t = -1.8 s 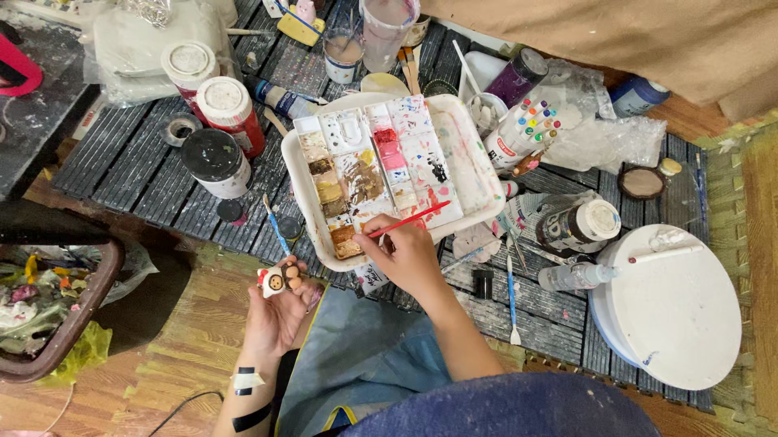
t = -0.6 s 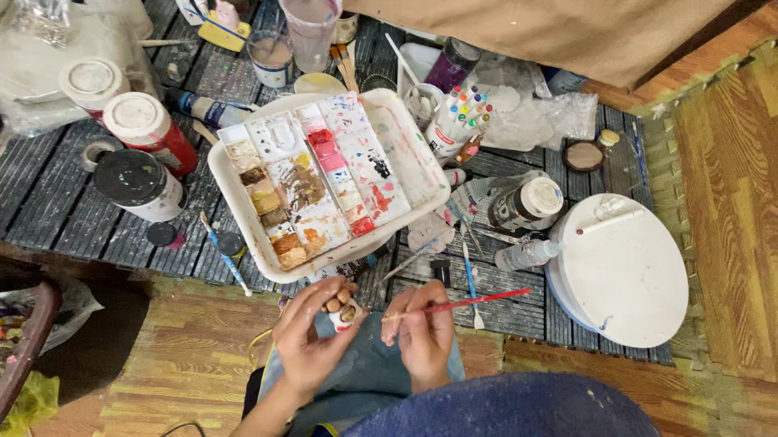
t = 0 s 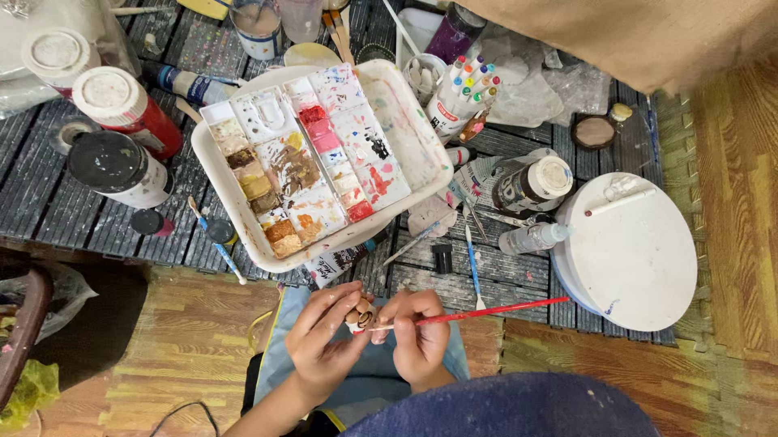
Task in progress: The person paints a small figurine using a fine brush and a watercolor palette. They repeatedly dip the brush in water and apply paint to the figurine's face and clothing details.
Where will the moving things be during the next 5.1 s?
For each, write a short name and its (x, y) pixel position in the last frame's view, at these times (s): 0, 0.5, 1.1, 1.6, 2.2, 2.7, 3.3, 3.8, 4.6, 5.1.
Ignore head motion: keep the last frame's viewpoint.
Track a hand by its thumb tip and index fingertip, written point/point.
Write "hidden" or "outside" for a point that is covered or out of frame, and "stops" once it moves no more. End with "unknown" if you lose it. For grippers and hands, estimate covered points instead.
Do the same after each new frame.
small white-hooded figurine: (360, 316) (361, 315) (361, 316) (363, 317) (365, 317) (366, 319) (365, 318) (365, 319) (361, 315) (354, 296)
red fine paintbrush: (469, 314) (468, 315) (468, 315) (468, 313) (467, 303) (464, 299) (465, 298) (466, 296) (471, 307) (479, 301)
left hand: (374, 320)/(354, 292) (374, 321)/(358, 299) (374, 323)/(358, 300) (374, 322)/(358, 299) (377, 322)/(361, 301) (377, 325)/(362, 304) (378, 324)/(361, 302) (377, 323)/(361, 303) (381, 320)/(359, 294) (375, 317)/(354, 268)
right hand: (402, 320)/(401, 318) (399, 318)/(392, 315) (399, 317)/(393, 315) (400, 316)/(392, 312) (405, 311)/(394, 310) (408, 309)/(401, 309) (410, 308)/(403, 310) (409, 306)/(402, 308) (406, 312)/(403, 312) (435, 309)/(424, 306)

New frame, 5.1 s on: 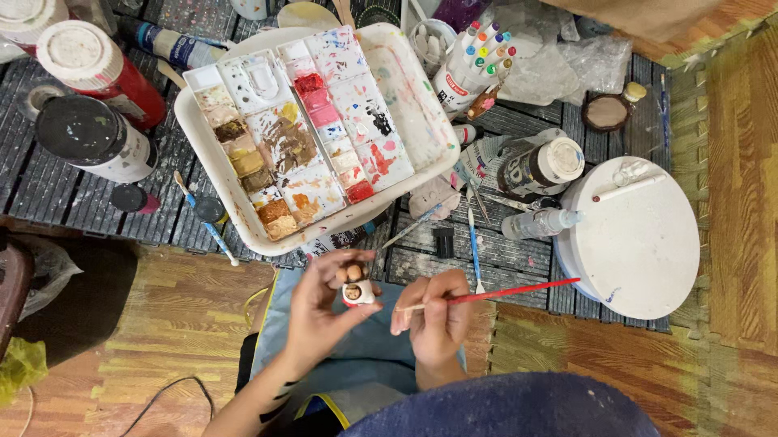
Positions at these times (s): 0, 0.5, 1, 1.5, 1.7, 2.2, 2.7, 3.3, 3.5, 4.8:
small white-hooded figurine: (354, 285) (346, 261) (348, 274) (333, 274) (338, 283) (348, 290) (361, 308) stops
red fine paintbrush: (487, 295) (446, 257) (455, 258) (451, 266) (444, 274) (455, 282) (461, 287) (465, 298) (465, 298) (464, 291)
left hand: (376, 307)/(354, 256) (370, 273)/(334, 244) (367, 300)/(343, 248) (306, 252)/(367, 232) (314, 255)/(377, 246) (332, 261)/(389, 266) (347, 279)/(371, 311) stops
right hand: (441, 302)/(428, 298) (421, 259)/(405, 265) (428, 257)/(415, 264) (416, 276)/(405, 282) (393, 291)/(387, 292) (395, 288)/(394, 288) (394, 295)/(393, 299) (390, 302)/(391, 307) (390, 302)/(389, 304) (395, 298)/(392, 302)

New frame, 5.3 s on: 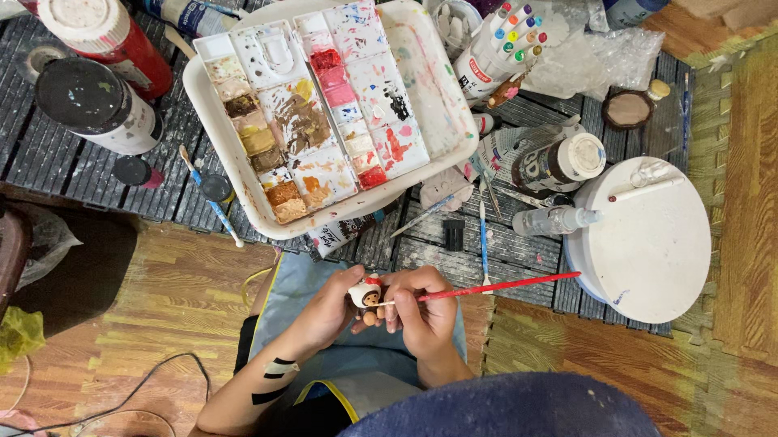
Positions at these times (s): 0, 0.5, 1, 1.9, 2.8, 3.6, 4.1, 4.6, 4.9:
small white-hooded figurine: (370, 299) (369, 298) (369, 298) (368, 297) (370, 281) (345, 278) (353, 266) (355, 264) (361, 264)
red fine paintbrush: (478, 289) (478, 286) (475, 287) (475, 283) (496, 273) (501, 280) (494, 271) (482, 256) (482, 254)
left hand: (356, 267)/(376, 306) (356, 267)/(376, 304) (356, 267)/(377, 304) (356, 265)/(378, 304) (352, 259)/(402, 259) (335, 247)/(390, 262) (345, 236)/(389, 253) stops
right hand: (402, 291)/(401, 296) (407, 288)/(399, 289) (402, 290)/(400, 292) (408, 284)/(400, 285) (467, 269)/(452, 276) (463, 263)/(454, 263) (452, 265)/(443, 266) (439, 253)/(430, 259) (431, 252)/(427, 257)

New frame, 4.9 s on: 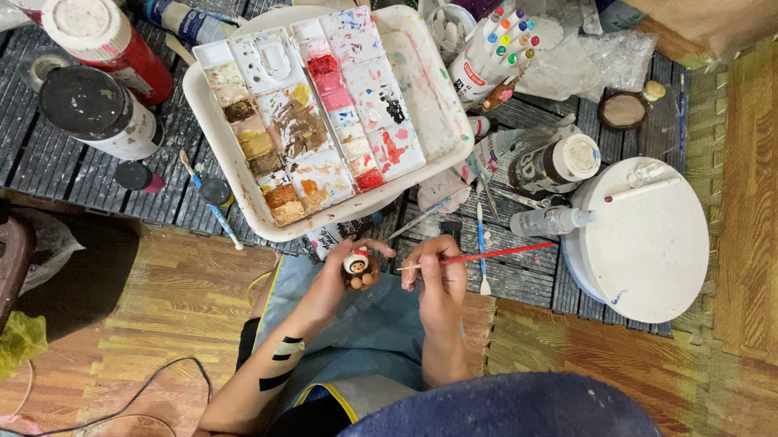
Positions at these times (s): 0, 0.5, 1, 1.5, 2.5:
small white-hooded figurine: (359, 267) (361, 263) (361, 257) (357, 255) (222, 248)
red fine paintbrush: (478, 256) (484, 257) (494, 257) (489, 259) (413, 55)
left hand: (348, 238)/(389, 257) (348, 241)/(387, 245) (346, 236)/(384, 246) (339, 245)/(370, 238) (183, 247)/(236, 219)
right hand: (428, 254)/(424, 260) (433, 251)/(427, 255) (445, 246)/(441, 254) (449, 234)/(446, 229) (351, 47)/(357, 40)

